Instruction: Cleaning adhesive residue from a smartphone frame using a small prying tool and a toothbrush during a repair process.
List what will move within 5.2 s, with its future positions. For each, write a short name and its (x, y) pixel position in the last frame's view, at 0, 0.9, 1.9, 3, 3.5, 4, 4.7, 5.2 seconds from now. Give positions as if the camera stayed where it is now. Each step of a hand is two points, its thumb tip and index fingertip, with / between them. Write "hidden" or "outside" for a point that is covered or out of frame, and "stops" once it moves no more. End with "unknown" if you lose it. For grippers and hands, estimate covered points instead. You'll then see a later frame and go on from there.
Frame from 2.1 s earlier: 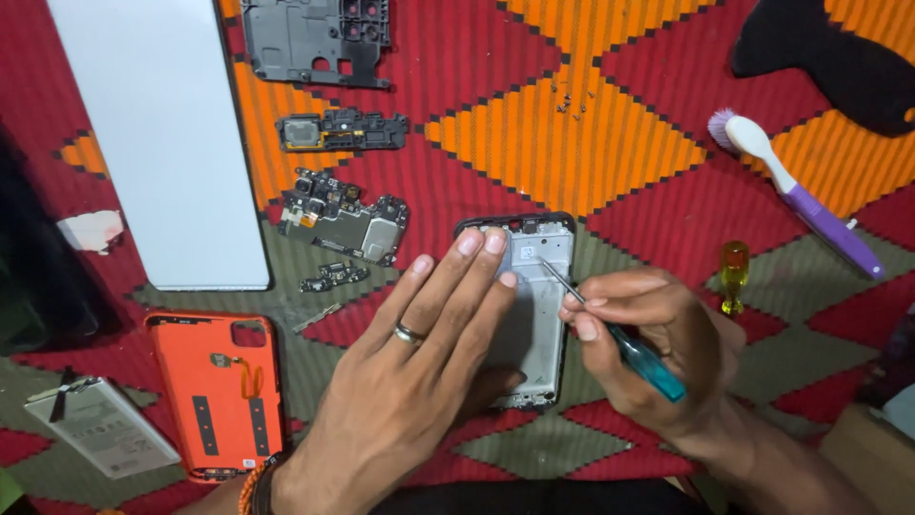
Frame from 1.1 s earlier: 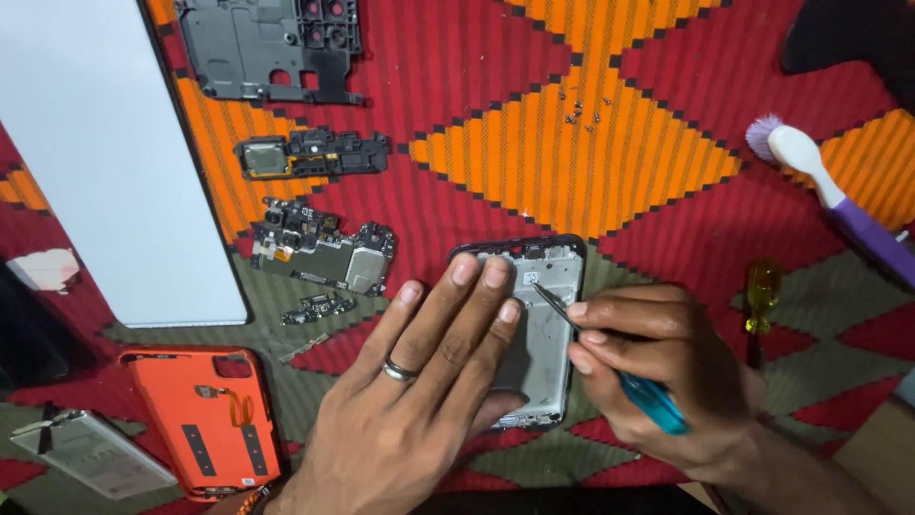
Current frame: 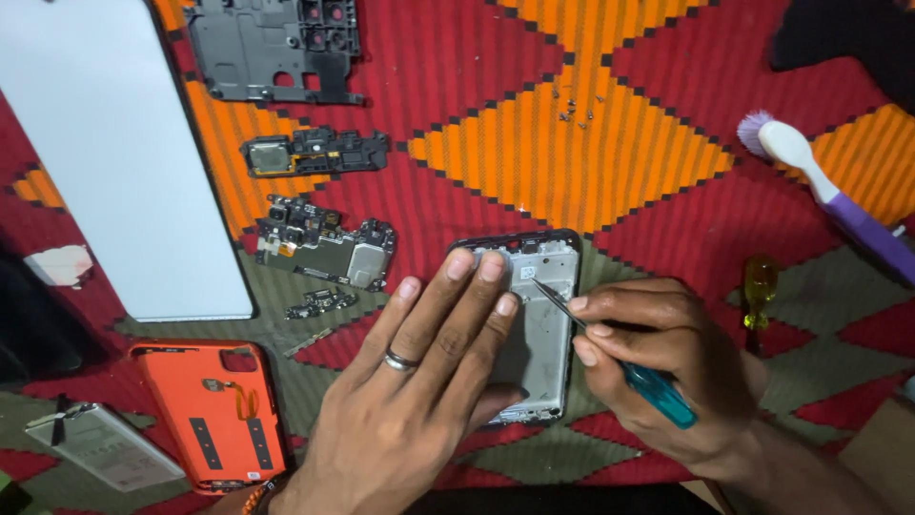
teal-handled small screwdriver: (626, 366) (624, 367) (611, 365) (601, 354) (606, 363) stops
left hand: (531, 381)/(510, 291) (524, 379)/(509, 294) (522, 373)/(511, 295) (473, 371)/(509, 299) (493, 372)/(508, 297) (509, 381)/(510, 298) (503, 374)/(510, 298) (523, 382)/(509, 296)
right hand: (581, 347)/(588, 337) (577, 347)/(596, 341) (563, 346)/(585, 340) (550, 337)/(568, 330) (559, 337)/(588, 343) (561, 346)/(582, 344) (570, 352)/(587, 344) (563, 343)/(583, 337)

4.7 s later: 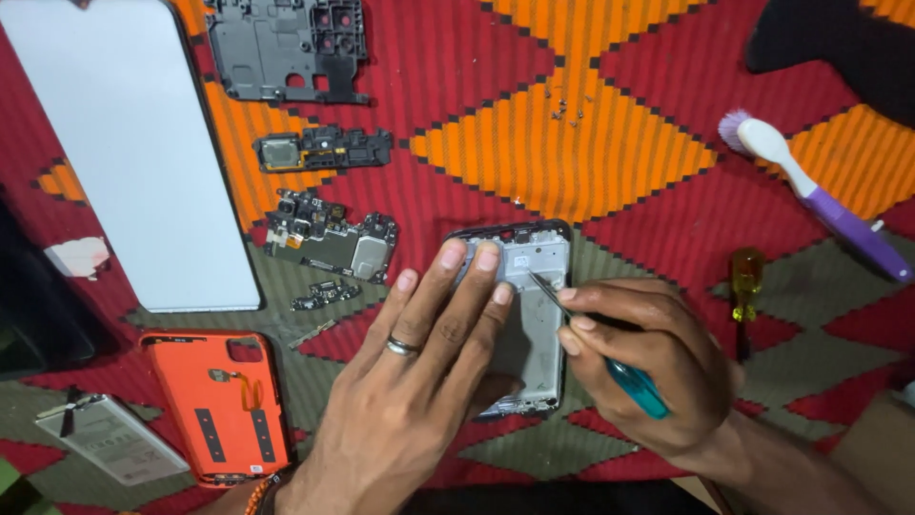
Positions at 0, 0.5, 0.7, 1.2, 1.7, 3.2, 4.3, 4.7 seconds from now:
teal-handled small screwdriver: (606, 356) (602, 354) (612, 355) (607, 348) (604, 348) (620, 345) (621, 339) (610, 333)
left hand: (500, 361)/(506, 288) (519, 369)/(506, 286) (521, 373)/(507, 287) (491, 358)/(506, 286) (475, 355)/(509, 289) (516, 364)/(511, 283) (531, 370)/(512, 283) (532, 365)/(514, 281)
right hand: (564, 342)/(580, 332) (557, 332)/(575, 325) (569, 332)/(584, 328) (556, 324)/(579, 327) (555, 322)/(575, 319) (572, 324)/(589, 318) (577, 321)/(592, 316) (560, 313)/(582, 308)

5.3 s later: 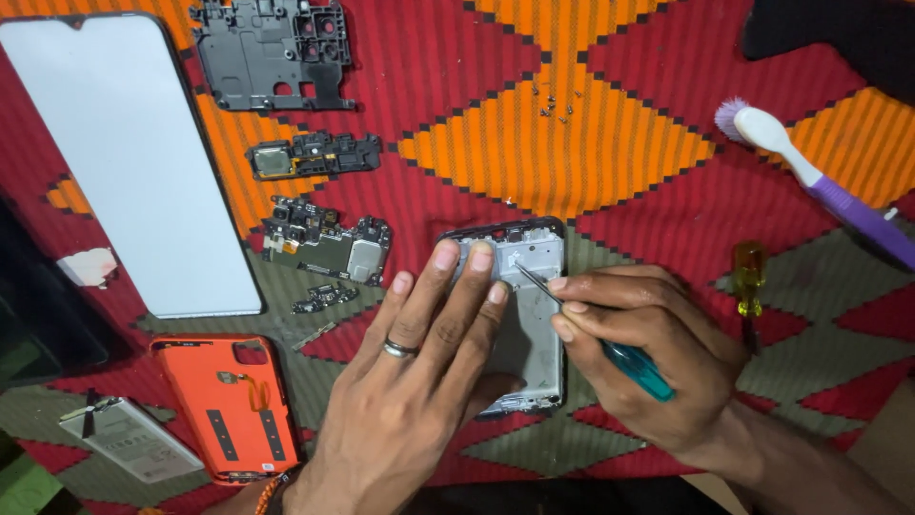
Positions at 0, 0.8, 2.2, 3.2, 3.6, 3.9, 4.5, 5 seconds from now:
teal-handled small screwdriver: (602, 340) (600, 336) (614, 372) (629, 386) (645, 408) (653, 411) (664, 419) (805, 416)
left hand: (525, 368)/(502, 285) (525, 373)/(503, 286) (471, 358)/(457, 335) (437, 459)/(424, 485) outside outside (902, 452)/(893, 462) (512, 501)/(529, 497)
right hand: (553, 319)/(574, 318) (547, 321)/(568, 315) (565, 340)/(578, 342) (581, 357)/(597, 356) (601, 387)/(616, 378) (617, 389)/(626, 389) (622, 394)/(628, 383) (744, 394)/(774, 376)

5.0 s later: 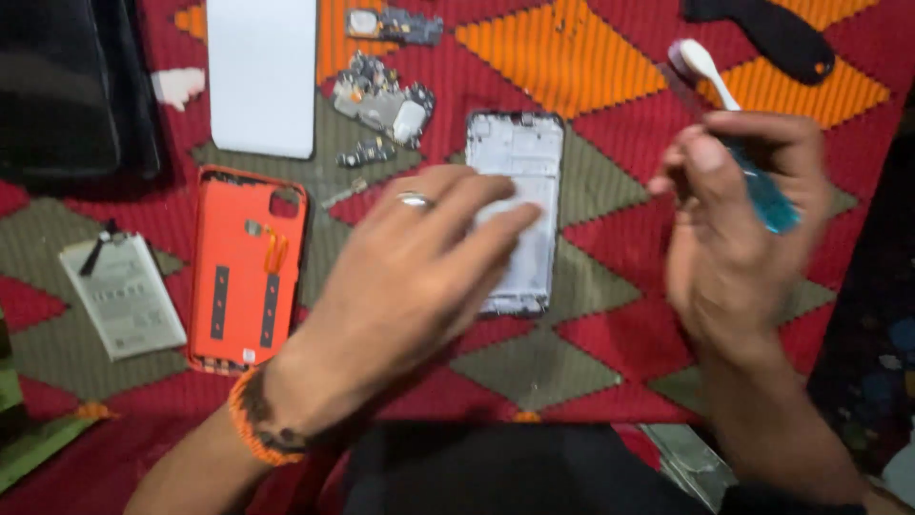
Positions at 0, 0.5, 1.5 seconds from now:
teal-handled small screwdriver: (732, 154) (592, 193) (577, 199)
left hand: (517, 243)/(536, 216) (446, 158)/(473, 141) (465, 145)/(478, 137)
right hand: (692, 145)/(710, 131) (567, 174)/(581, 172) (552, 189)/(567, 185)

